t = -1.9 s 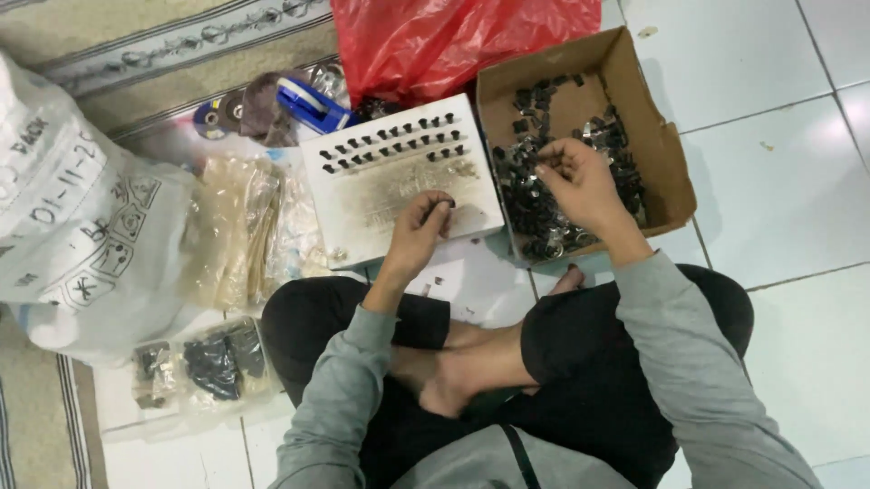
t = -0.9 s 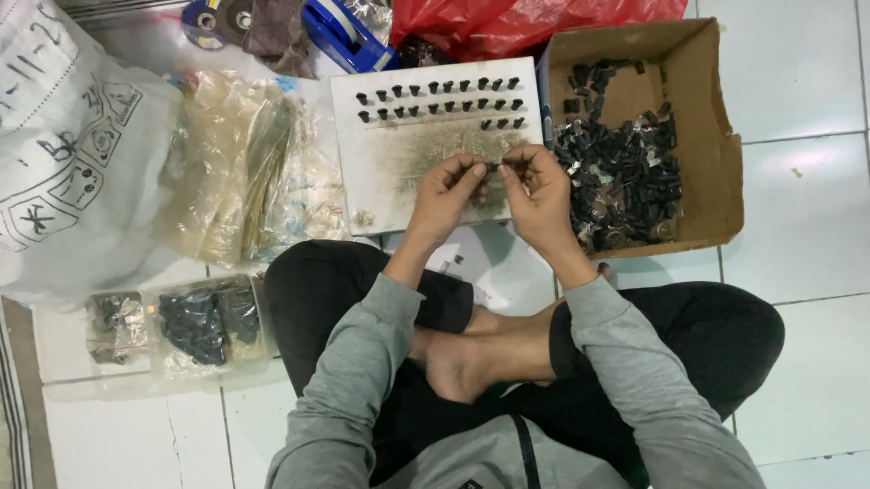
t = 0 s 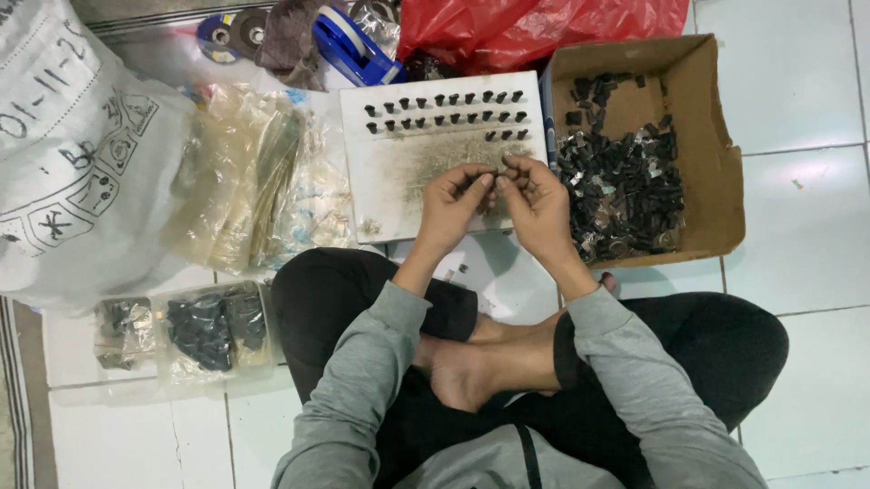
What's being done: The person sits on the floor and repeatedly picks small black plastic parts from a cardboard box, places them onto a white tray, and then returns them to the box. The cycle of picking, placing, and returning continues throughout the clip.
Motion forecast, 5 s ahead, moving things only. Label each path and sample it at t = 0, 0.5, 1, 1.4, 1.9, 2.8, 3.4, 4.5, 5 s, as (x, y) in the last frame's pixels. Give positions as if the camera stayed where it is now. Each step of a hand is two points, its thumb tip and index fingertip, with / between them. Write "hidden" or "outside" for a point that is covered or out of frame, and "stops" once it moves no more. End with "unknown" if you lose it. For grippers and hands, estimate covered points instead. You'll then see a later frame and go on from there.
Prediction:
small black plastic clip: (499, 170) (491, 139) (477, 136) stops
left hand: (486, 175)/(494, 171) (475, 176)/(465, 144) (482, 181)/(465, 140) (483, 183)/(466, 143) (498, 194)/(499, 181) (594, 203)/(592, 206) (584, 212)/(582, 201) (612, 164)/(607, 154) (617, 177)/(610, 172)
right hand: (503, 180)/(506, 164) (498, 147)/(498, 143) (486, 135)/(485, 130) (486, 141)/(482, 125) (598, 156)/(608, 138) (621, 204)/(619, 196) (622, 207)/(618, 199) (630, 199)/(624, 198) (624, 173)/(618, 177)

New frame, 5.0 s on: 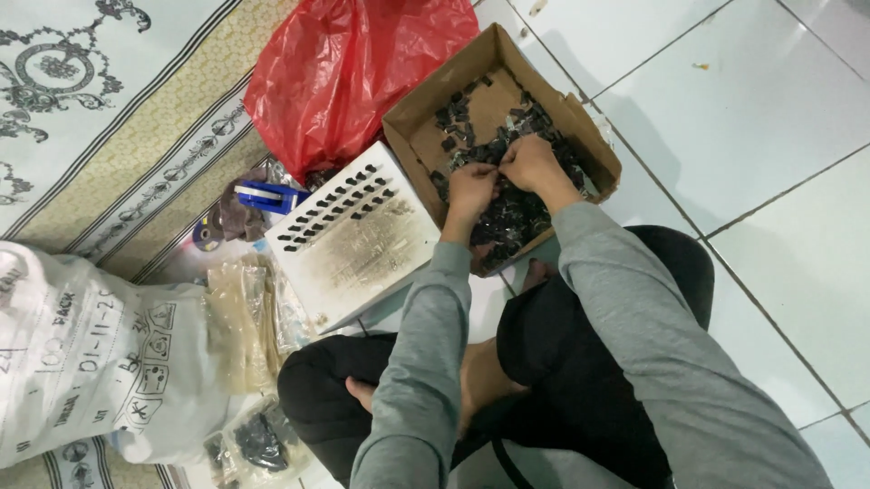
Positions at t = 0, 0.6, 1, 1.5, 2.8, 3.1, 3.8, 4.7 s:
small black plastic clip: hidden hidden (463, 169) (373, 244) (373, 247) (370, 242) (337, 223) (347, 224)
left hand: (495, 171)/(494, 168) (494, 196)/(494, 184) (402, 235)/(401, 225) (345, 261)/(350, 252) (357, 254)/(359, 246) (356, 251)/(358, 242) (336, 263)/(321, 236) (340, 256)/(319, 232)
right hand: (501, 163)/(504, 168) (519, 169)/(519, 185) (460, 171)/(464, 170) (370, 245)/(369, 245) (370, 247)/(370, 248) (367, 248)/(367, 239) (332, 221)/(328, 222) (348, 225)/(344, 218)

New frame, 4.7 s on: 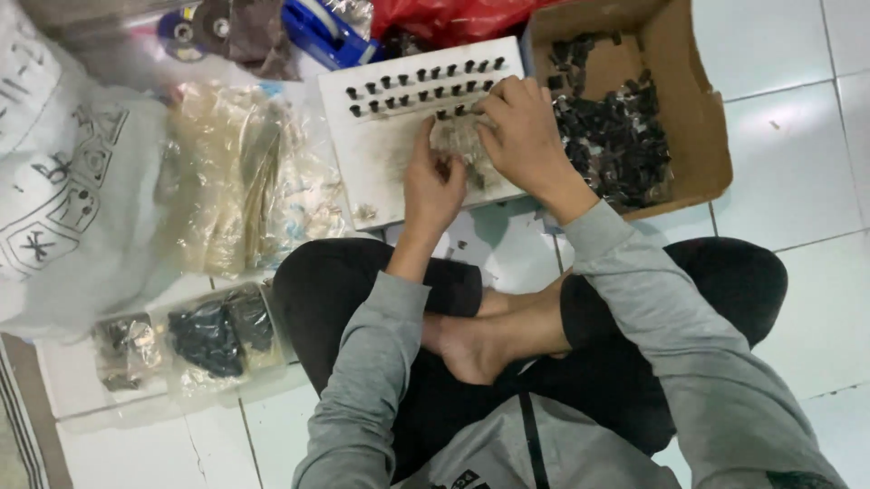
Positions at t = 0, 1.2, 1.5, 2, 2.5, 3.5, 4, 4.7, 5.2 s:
small black plastic clip: hidden hidden hidden hidden (637, 124) (483, 164) (479, 166) (482, 159) (432, 126)
left hand: (455, 155)/(430, 114) (621, 166)/(622, 166) (620, 156)/(618, 153) (596, 165)/(596, 164) (629, 137)/(629, 133) (466, 167)/(470, 158) (471, 169)/(475, 160) (472, 167)/(476, 156) (424, 171)/(406, 135)
right hand: (479, 122)/(482, 112) (634, 157)/(631, 168) (626, 156)/(625, 169) (613, 163)/(613, 172) (648, 126)/(640, 128) (492, 164)/(487, 164) (489, 162)/(485, 166) (484, 167)/(484, 153) (437, 126)/(436, 123)

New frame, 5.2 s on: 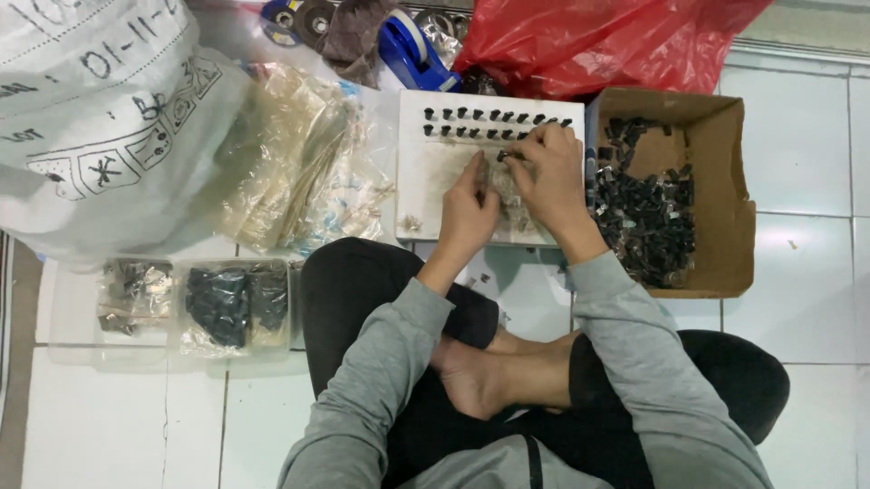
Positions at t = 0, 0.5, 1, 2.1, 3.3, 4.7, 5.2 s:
left hand: (490, 191)/(480, 155) (493, 187)/(482, 151) (491, 190)/(477, 155) (599, 237)/(597, 236) (625, 243)/(626, 234) (519, 211)/(518, 202) (517, 213)/(519, 203)
right hand: (510, 156)/(510, 153) (496, 154)/(496, 150) (524, 150)/(528, 141) (626, 242)/(617, 231) (641, 227)/(638, 231) (534, 207)/(529, 209) (531, 210)/(527, 214)

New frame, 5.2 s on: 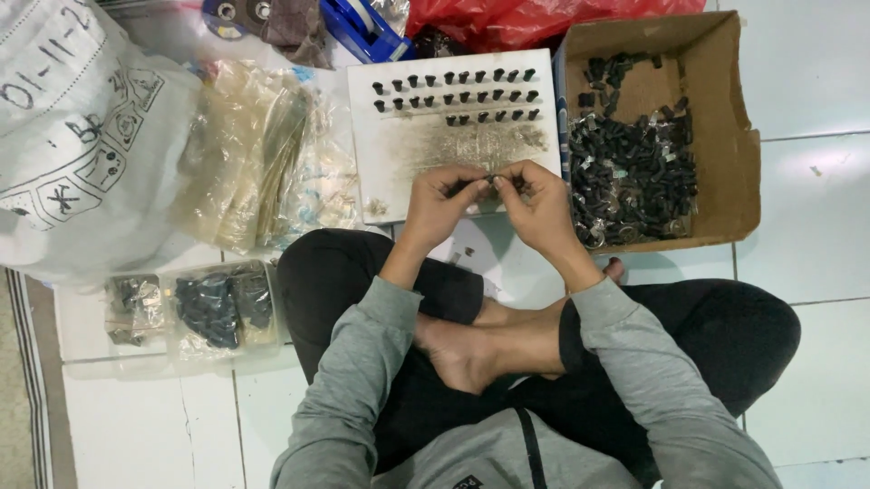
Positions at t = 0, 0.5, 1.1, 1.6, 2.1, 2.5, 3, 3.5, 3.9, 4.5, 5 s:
small black plastic clip: (491, 177) (491, 177) (489, 180) (489, 169) (441, 124) (439, 116) (437, 121) stops
left hand: (486, 179)/(488, 169) (486, 178)/(489, 168) (484, 181)/(487, 170) (482, 169)/(487, 160) (420, 163)/(408, 127) (433, 164)/(420, 125) (430, 162)/(420, 126) (478, 175)/(482, 160) (608, 189)/(613, 183) (604, 176)/(602, 179) (619, 168)/(611, 169)
right hand: (499, 175)/(495, 180) (498, 176)/(494, 178) (498, 181)/(492, 186) (488, 178)/(489, 170) (446, 126)/(447, 119) (440, 119)/(443, 115) (442, 128)/(436, 108) (558, 151)/(557, 141) (634, 201)/(633, 191) (629, 183)/(624, 176) (622, 177)/(628, 179)

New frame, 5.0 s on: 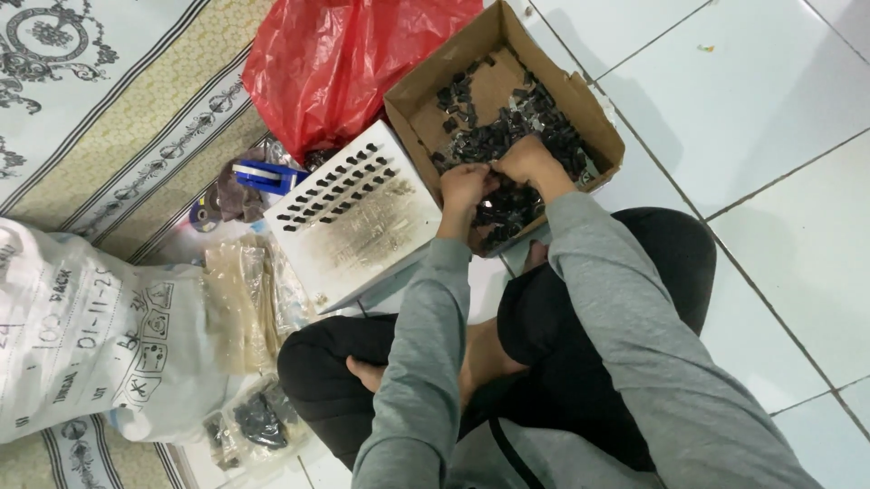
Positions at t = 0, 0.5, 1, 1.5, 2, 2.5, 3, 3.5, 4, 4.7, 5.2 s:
small black plastic clip: hidden hidden hidden hidden (483, 132) (350, 249) (310, 267) (312, 268) (284, 246) (294, 233) (282, 244)
left hand: (489, 164)/(490, 166) (493, 155)/(483, 152) (496, 152)/(500, 156) (491, 159)/(497, 163) (458, 172)/(451, 170) (326, 279)/(330, 268) (318, 266)/(319, 254) (322, 265)/(322, 255) (290, 271)/(281, 252) (301, 269)/(290, 246) (298, 262)/(289, 251)
right hand: (493, 171)/(513, 164) (520, 165)/(531, 172) (511, 144)/(512, 145) (518, 154)/(526, 158) (490, 131)/(493, 130) (366, 240)/(362, 237) (328, 254)/(330, 252) (331, 253)/(330, 253) (305, 233)/(299, 229) (316, 225)/(309, 223) (321, 214)/(311, 210)

